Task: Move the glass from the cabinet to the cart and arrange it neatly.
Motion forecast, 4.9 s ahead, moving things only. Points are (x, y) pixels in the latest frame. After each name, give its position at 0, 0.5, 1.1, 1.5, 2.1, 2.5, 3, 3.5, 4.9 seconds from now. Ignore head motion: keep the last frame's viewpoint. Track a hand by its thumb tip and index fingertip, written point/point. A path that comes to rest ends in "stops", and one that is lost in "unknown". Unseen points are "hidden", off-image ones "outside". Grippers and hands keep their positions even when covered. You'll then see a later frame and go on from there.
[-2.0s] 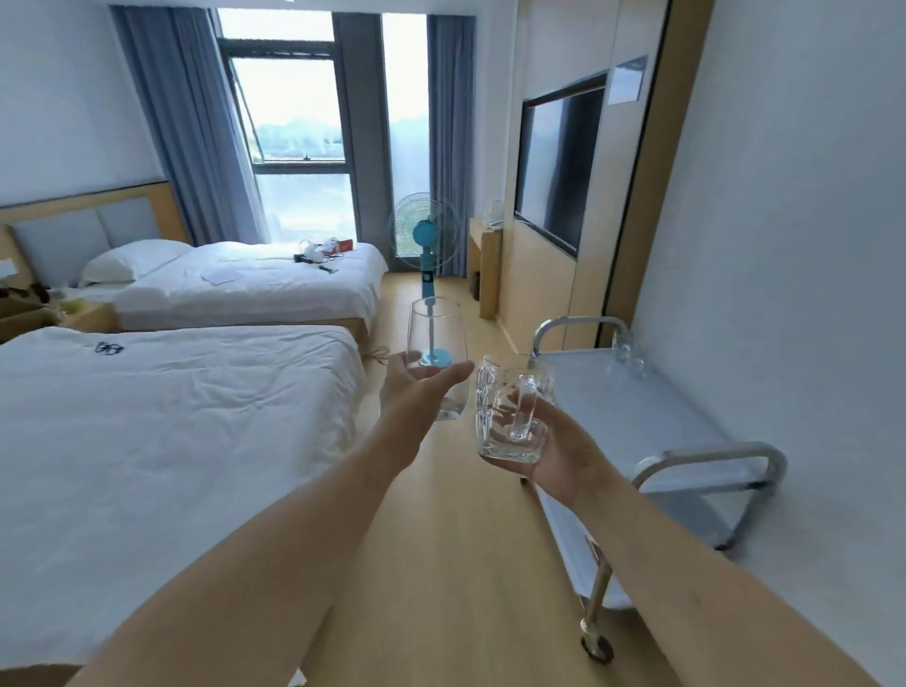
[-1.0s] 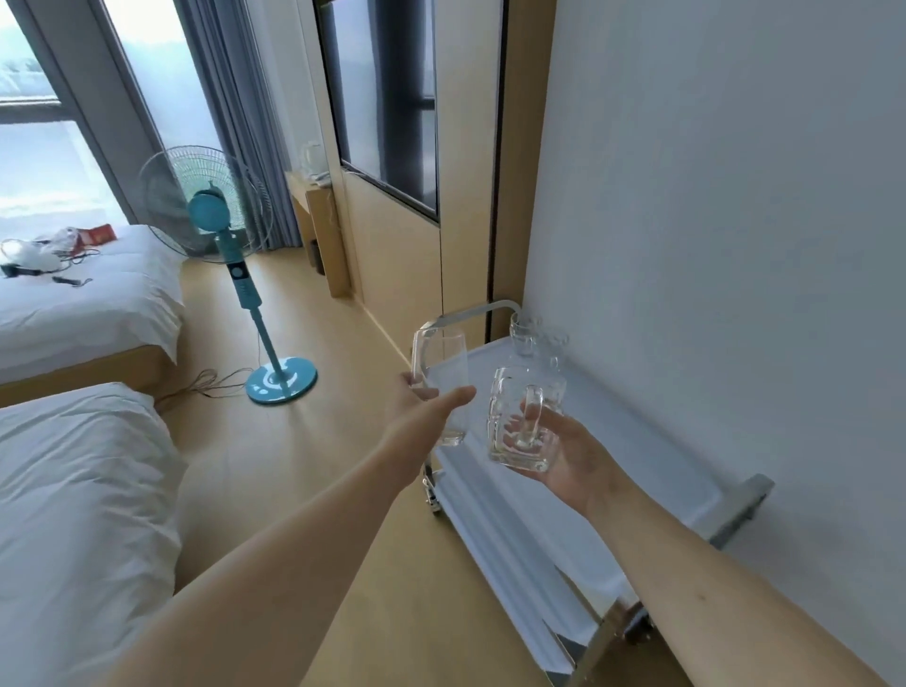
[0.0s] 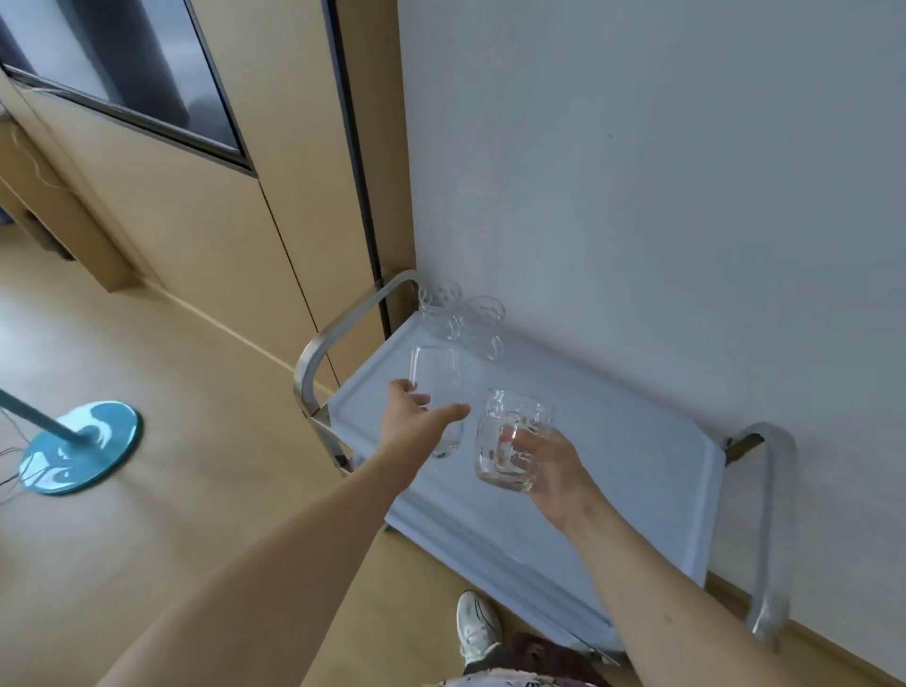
tall clear glass: (437, 398) (458, 361) (461, 353) (469, 358) (467, 356) (474, 352) (471, 354) (470, 352) (463, 348)
dimpled glass mug: (512, 442) (519, 398) (525, 398) (530, 408) (538, 397) (528, 360) (521, 351) stops
left hand: (468, 402)/(417, 382) (480, 381)/(442, 356) (479, 381)/(447, 351) (486, 387)/(455, 356) (484, 386)/(454, 353) (490, 380)/(462, 351) (494, 380)/(459, 353) (490, 382)/(458, 351) (482, 377)/(448, 350)
right hand: (501, 438)/(495, 428) (497, 388)/(529, 373) (499, 405)/(533, 362) (527, 408)/(543, 372) (516, 397)/(558, 363) (518, 365)/(547, 326) (509, 355)/(542, 316) (519, 362)/(557, 324) (504, 352)/(541, 319)

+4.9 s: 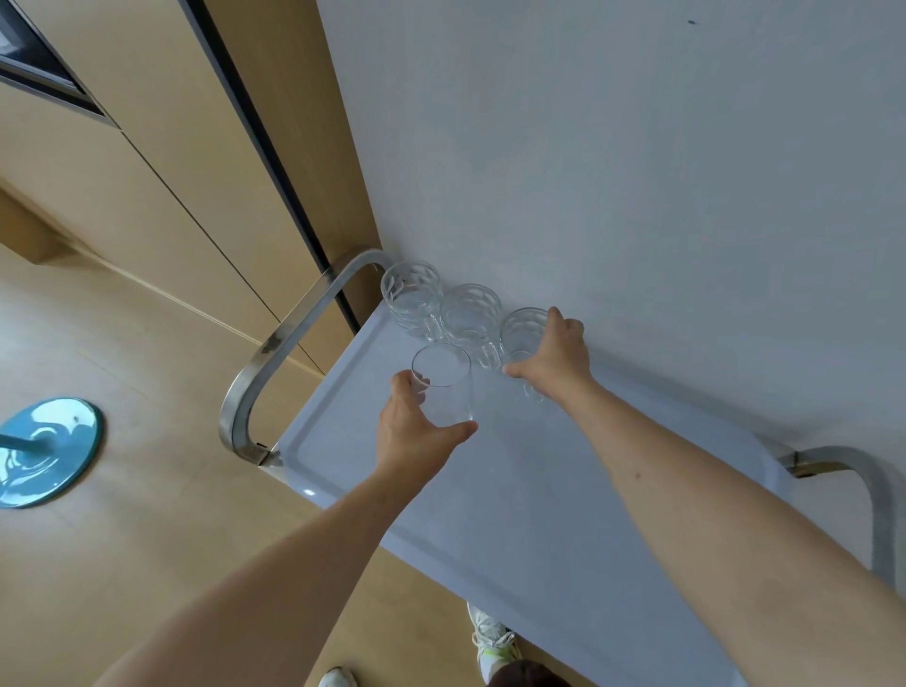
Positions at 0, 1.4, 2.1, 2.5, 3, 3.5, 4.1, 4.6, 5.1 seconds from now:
tall clear glass: (444, 382) outside outside (416, 590) (455, 546) (465, 535) (479, 474) (491, 417) (491, 406)
left hand: (475, 423)/(425, 385) outside outside (434, 632)/(401, 580) (469, 577)/(441, 529) (479, 564)/(453, 515) (491, 500)/(465, 456) (503, 438)/(475, 407) (501, 423)/(473, 399)
right hand: (503, 369)/(550, 314) outside/(411, 681) outside/(462, 673) (451, 641)/(480, 598) (488, 584)/(512, 559) (485, 571)/(511, 551) (495, 509)/(509, 490) (495, 505)/(498, 505) (494, 505)/(497, 508)

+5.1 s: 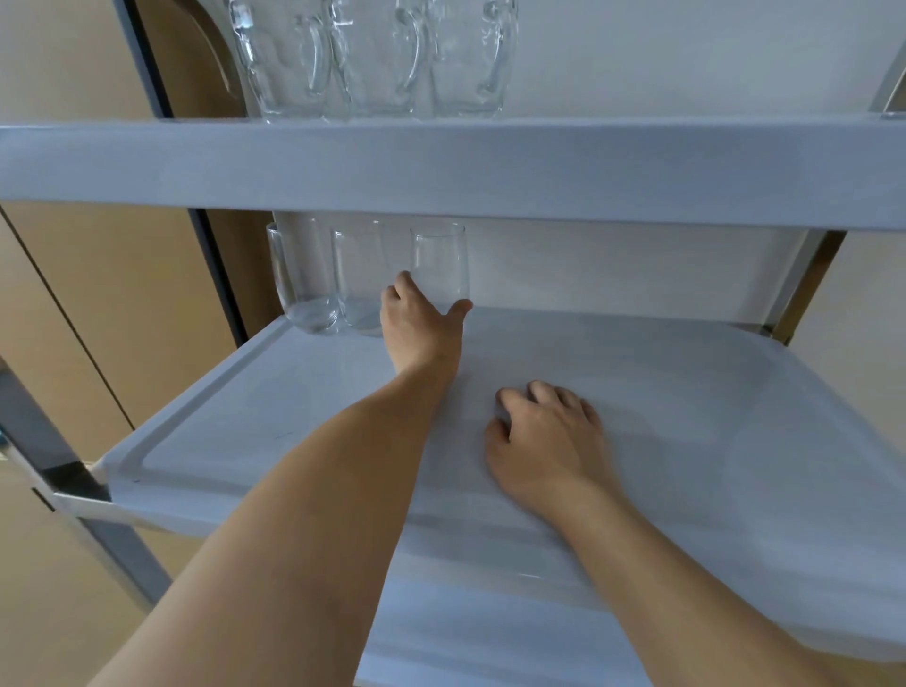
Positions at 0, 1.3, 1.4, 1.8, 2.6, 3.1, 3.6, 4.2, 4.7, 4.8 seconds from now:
left hand: (466, 299)/(410, 279) (456, 324)/(393, 292) unknown
right hand: (502, 418)/(508, 429) (712, 475)/(698, 409) unknown

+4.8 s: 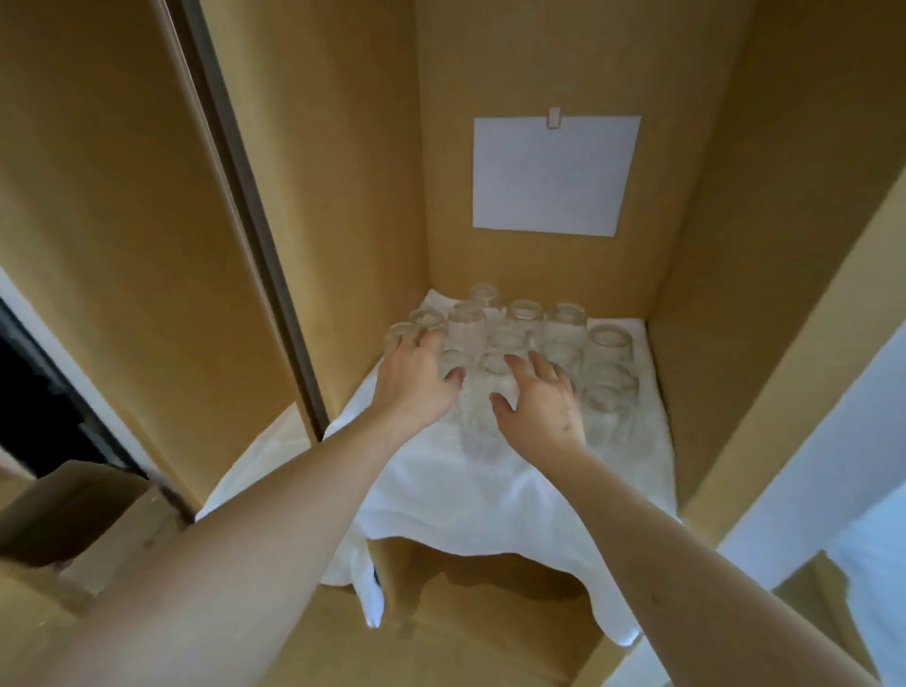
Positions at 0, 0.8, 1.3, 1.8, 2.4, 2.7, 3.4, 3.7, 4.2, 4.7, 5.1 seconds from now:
tall clear glass: (486, 303) (486, 303) (490, 310) (480, 274) (462, 188) (452, 169) (629, 181) outside hidden hidden hidden
dimpled glass mug: (525, 319) (525, 319) (526, 326) (524, 308) (518, 243) (512, 252) (844, 319) outside hidden hidden hidden
left hand: (461, 368)/(440, 334) (489, 294)/(478, 260) (493, 321)/(500, 289) (486, 292)/(494, 261) (479, 206)/(444, 174) (463, 201)/(432, 175) (667, 247)/(605, 164) outside unknown
right hand: (496, 393)/(511, 356) (505, 305)/(521, 288) (506, 337)/(509, 317) (508, 318)/(513, 292) (501, 226)/(537, 214) (497, 229)/(537, 240) (889, 340)/(833, 302) unknown

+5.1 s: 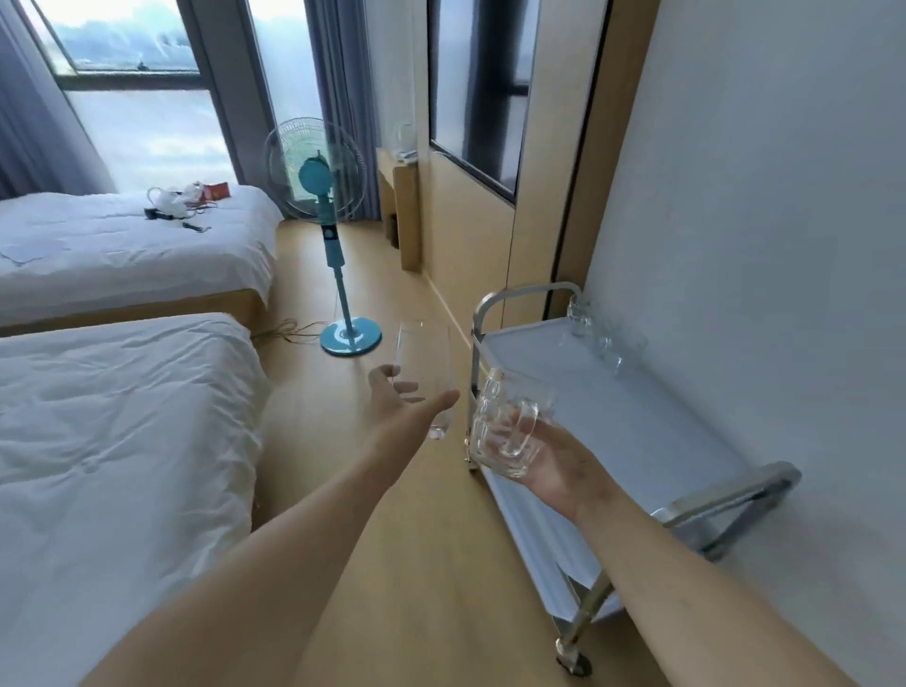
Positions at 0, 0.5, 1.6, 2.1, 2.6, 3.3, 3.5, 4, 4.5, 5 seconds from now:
dimpled glass mug: (623, 350) (623, 350) (623, 350) (623, 350) (623, 350) (623, 350) (623, 350) (626, 354) (627, 355) (625, 368)
tall clear glass: (425, 378) (485, 320) (589, 331) (603, 342) (604, 345) (600, 339) (598, 336) (591, 330) (592, 326) (547, 312)
dimpled glass mug: (511, 422) (545, 357) (622, 398) (649, 396) (647, 399) (652, 392) (652, 391) (661, 394) stops
left hand: (457, 390)/(403, 368) (507, 329)/(471, 313) (595, 343)/(582, 326) (608, 360)/(596, 338) (607, 365)/(596, 341) (602, 358)/(591, 336) (602, 355)/(590, 333) (594, 348)/(582, 328) (595, 345)/(583, 324) (543, 331)/(541, 310)
right hand: (509, 423)/(495, 409) (542, 339)/(540, 343) (607, 354)/(631, 371) (627, 365)/(664, 375) (629, 384)/(672, 375) (630, 367)/(677, 365) (628, 366)/(675, 363) (606, 348)/(644, 335) (606, 345)/(648, 331) (557, 351)/(601, 338)

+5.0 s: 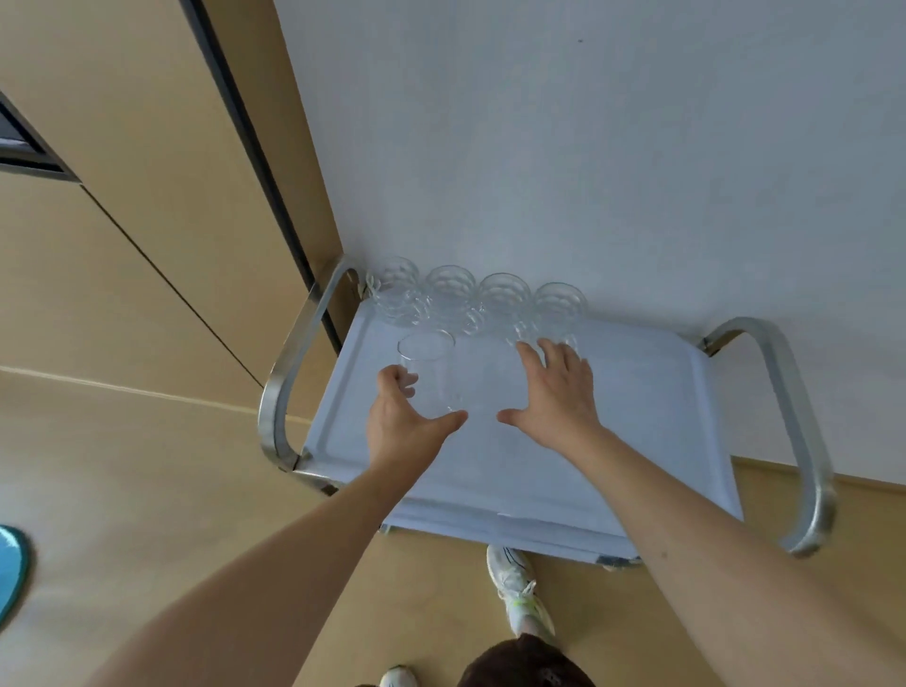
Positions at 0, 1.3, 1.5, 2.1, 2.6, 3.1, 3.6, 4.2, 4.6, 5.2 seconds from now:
tall clear glass: (430, 371) (485, 567) (494, 542) (489, 511) (492, 485) (497, 437) (512, 416) (513, 395) stops
left hand: (466, 412)/(409, 372) (506, 596)/(465, 558) (513, 565)/(475, 532) (507, 518)/(472, 486) (509, 489)/(475, 461) (510, 444)/(481, 415) (523, 421)/(495, 392) (523, 400)/(495, 377) (523, 401)/(494, 376) (512, 427)/(498, 401)
right hand: (495, 412)/(525, 340) (524, 604)/(532, 549) (525, 575)/(536, 528) (515, 514)/(527, 489) (514, 481)/(524, 459) (513, 458)/(520, 445) (518, 440)/(527, 432) (516, 441)/(525, 434) (517, 439)/(525, 429) (517, 443)/(528, 441)

